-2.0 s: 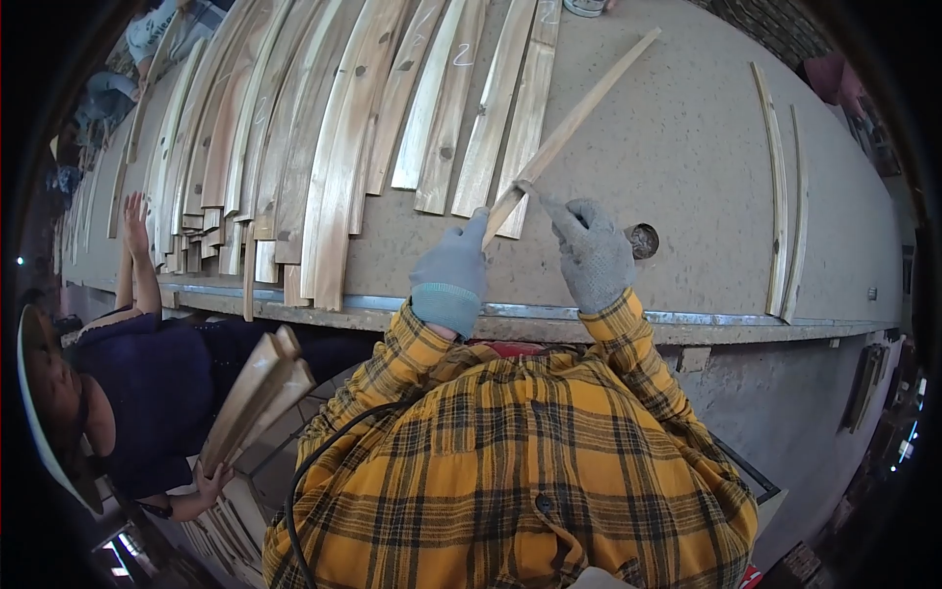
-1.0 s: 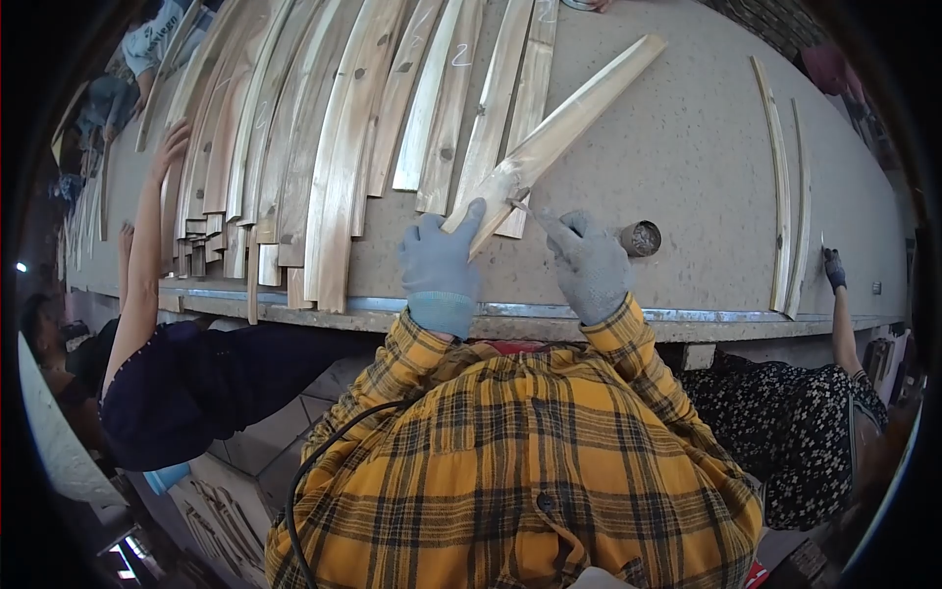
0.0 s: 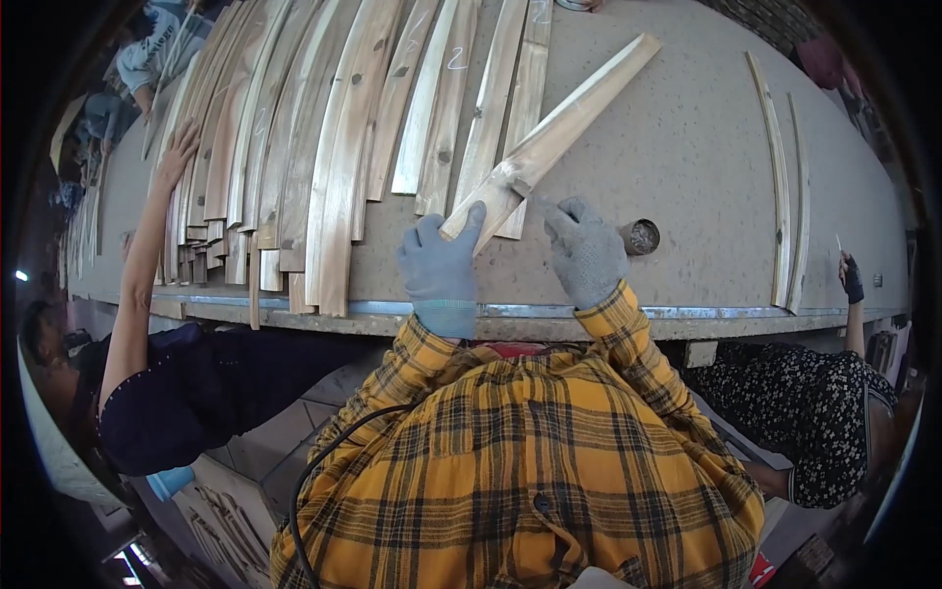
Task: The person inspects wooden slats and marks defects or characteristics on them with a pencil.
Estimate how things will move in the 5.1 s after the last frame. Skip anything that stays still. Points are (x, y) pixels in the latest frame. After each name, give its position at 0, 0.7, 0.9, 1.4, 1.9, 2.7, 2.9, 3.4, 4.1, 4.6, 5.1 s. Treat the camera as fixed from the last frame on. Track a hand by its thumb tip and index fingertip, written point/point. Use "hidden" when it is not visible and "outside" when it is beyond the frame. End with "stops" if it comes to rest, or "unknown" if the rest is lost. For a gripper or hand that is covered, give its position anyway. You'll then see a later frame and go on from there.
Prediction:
wooden slat with large gray patch: (548, 140) (548, 140) (553, 139) (557, 138) (558, 136) (553, 137) (547, 142) (561, 153) (566, 152) (395, 112) (281, 75)
thin metal putty knife: (540, 206) (531, 212) (530, 193) (531, 198) (530, 182) (519, 179) (510, 202) (538, 180) (551, 177) (573, 204) (576, 207)
left hand: (449, 252)/(476, 203) (445, 249)/(475, 204) (445, 248)/(474, 202) (443, 257)/(468, 202) (450, 262)/(458, 204) (454, 264)/(457, 206) (453, 269)/(461, 223) (478, 255)/(484, 248) (480, 255)/(489, 252) (386, 280)/(399, 257) (282, 164)/(295, 169)
right hand: (557, 232)/(536, 199) (547, 239)/(522, 210) (555, 222)/(534, 192) (556, 233)/(529, 201) (545, 220)/(531, 186) (549, 211)/(527, 182) (531, 232)/(505, 209) (555, 211)/(543, 179) (570, 199)/(556, 176) (590, 227)/(582, 202) (594, 232)/(586, 209)

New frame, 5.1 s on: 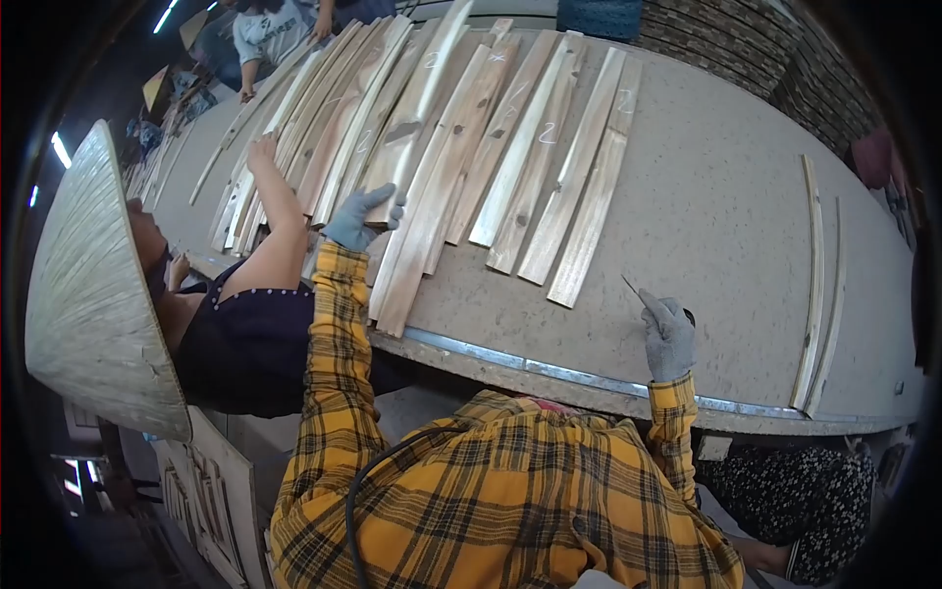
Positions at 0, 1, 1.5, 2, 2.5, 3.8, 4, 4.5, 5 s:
wooden slat with large gray patch: (414, 106) (364, 85) stops
pale knotted wooden slat: (817, 283) (816, 253) (688, 185) (608, 172) (611, 179) (602, 188) (591, 178) (571, 198) (487, 108)
thin metal putty knife: (634, 289) (793, 341) (733, 296) (617, 229) (591, 232) (639, 237) (677, 216) (743, 253) (769, 266)
left hand: (387, 185)/(397, 193) (560, 153)/(558, 137) (633, 258)/(637, 261) (547, 276)/(557, 272) (545, 280)/(552, 263) (506, 299)/(505, 275) (484, 286)/(508, 295) (470, 304)/(484, 306) (430, 251)/(448, 235)
right hand: (645, 313)/(642, 291) (779, 351)/(807, 340) (608, 286)/(661, 260) (622, 247)/(626, 213) (614, 262)/(598, 225) (648, 262)/(646, 235) (684, 241)/(682, 218) (742, 269)/(751, 251) (813, 376)/(831, 382)

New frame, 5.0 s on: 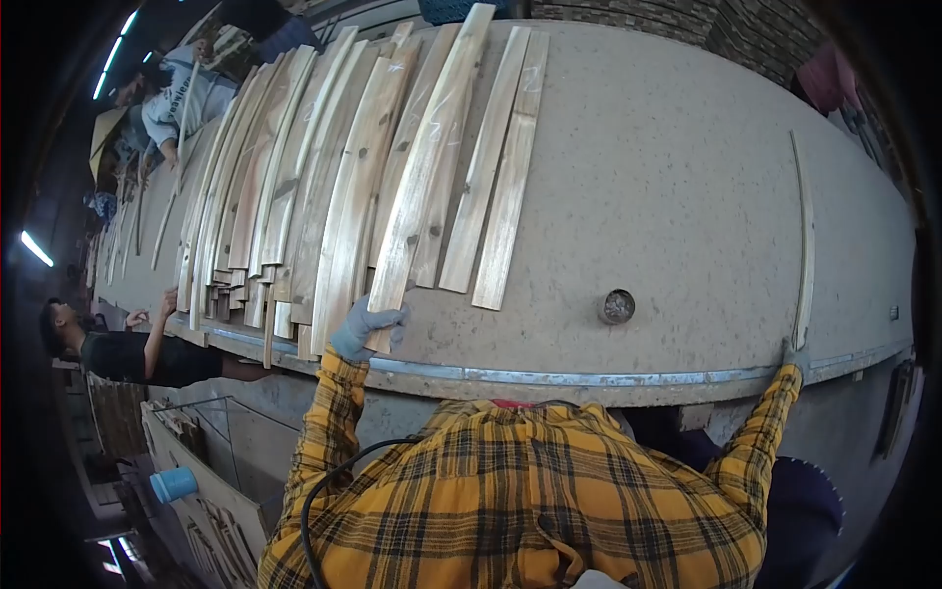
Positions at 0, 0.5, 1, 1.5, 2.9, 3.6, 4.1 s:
brownish wooden slat: (807, 243) (758, 224) (568, 199) (554, 225) (518, 212) (492, 246) (494, 248)
thin metal putty knife: (726, 254) (752, 264) (576, 301) (582, 270) (534, 290) (553, 201) (541, 196)
left hand: (398, 314)/(412, 287) (399, 213)/(385, 193) (524, 255)/(542, 273) (504, 299)/(513, 300) (475, 333)/(479, 318) (405, 389)/(406, 350) (421, 413)/(417, 402)
right hand: (786, 340)/(806, 343) (724, 268)/(728, 281) (546, 312)/(557, 304) (581, 292)/(580, 281) (545, 310)/(540, 286) (563, 219)/(554, 200) (555, 216)/(546, 197)

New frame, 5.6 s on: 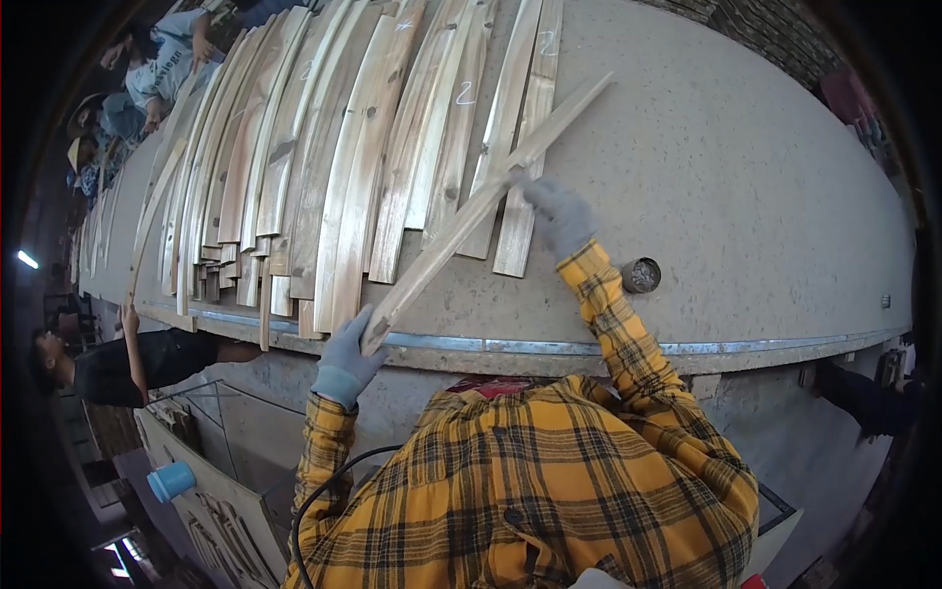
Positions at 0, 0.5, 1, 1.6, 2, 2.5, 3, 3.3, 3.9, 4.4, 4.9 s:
brownish wooden slat: (478, 206) (475, 203) (328, 150) (313, 160) stops
wooden slat with small gray patches: (533, 124) (533, 124) (533, 124) (519, 125) (467, 148) (402, 147) (396, 143) (404, 116) stops
whitish wooden slat: (500, 121) (500, 121) (500, 121) (500, 121) (500, 121) (500, 121) (500, 121) (500, 121) (457, 176) (379, 137) (378, 131)
thin metal putty knife: (520, 180) (531, 172) (566, 219) (588, 300) (597, 341) (604, 380) (540, 305) (542, 320) (542, 315) (546, 329) hidden
left hand: (383, 350)/(369, 310) (375, 335)/(357, 305) (320, 275)/(277, 253) (516, 233)/(497, 188) (446, 278)/(448, 248) (385, 255)/(405, 251) (363, 240)/(390, 241) (412, 178)/(385, 163) (434, 286)/(444, 279) (341, 228)/(311, 219) (589, 280)/(587, 217)
right hand: (535, 201)/(512, 175) (551, 204)/(530, 178) (584, 245)/(576, 220) (637, 369)/(631, 371) (628, 366)/(621, 360) (610, 388)/(604, 390) (561, 315)/(557, 305) (555, 329)/(554, 320) (554, 325)/(553, 318) (563, 339)/(565, 335) (596, 345)/(587, 346)

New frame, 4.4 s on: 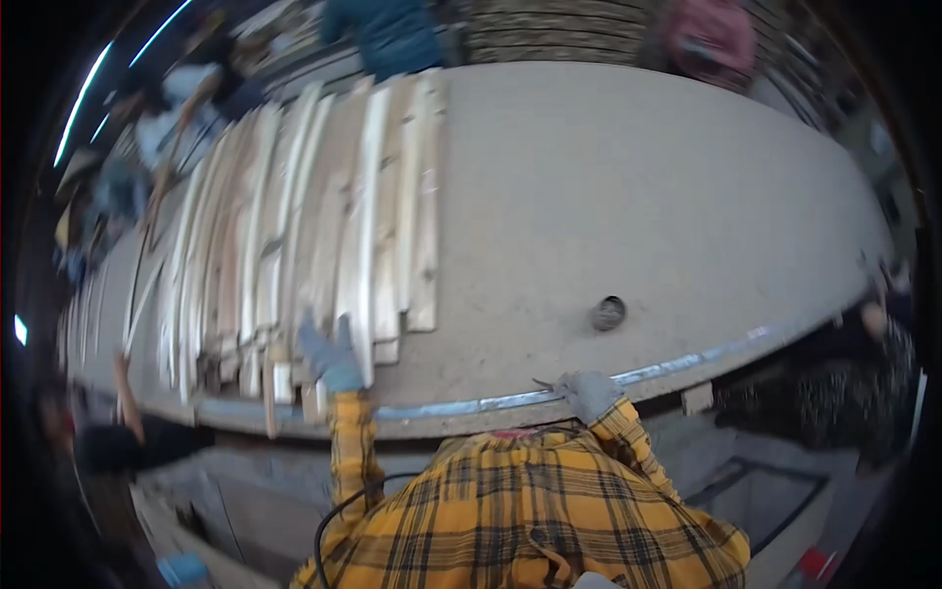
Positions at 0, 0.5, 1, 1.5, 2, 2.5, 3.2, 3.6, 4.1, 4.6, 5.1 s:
small round putty tin: (608, 314) (608, 314) (577, 287) (577, 306) (574, 317) (562, 319) (563, 322) (556, 350) (556, 347) (559, 341) (560, 335)
left hand: (341, 318)/(311, 311) (578, 333)/(565, 276) (582, 302)/(556, 262) (581, 310)/(562, 284) (578, 309)/(559, 287) (575, 307)/(551, 284) (579, 308)/(555, 285) (577, 331)/(550, 311) stops
right hand: (564, 392)/(565, 388) (596, 392)/(588, 395) (588, 384)/(582, 384) (623, 371)/(621, 371) (616, 369)/(614, 368) (623, 372)/(625, 374) (635, 358)/(639, 357) (611, 344)/(616, 344) (598, 341)/(599, 341) (625, 336)/(621, 333) (631, 364)/(635, 365)

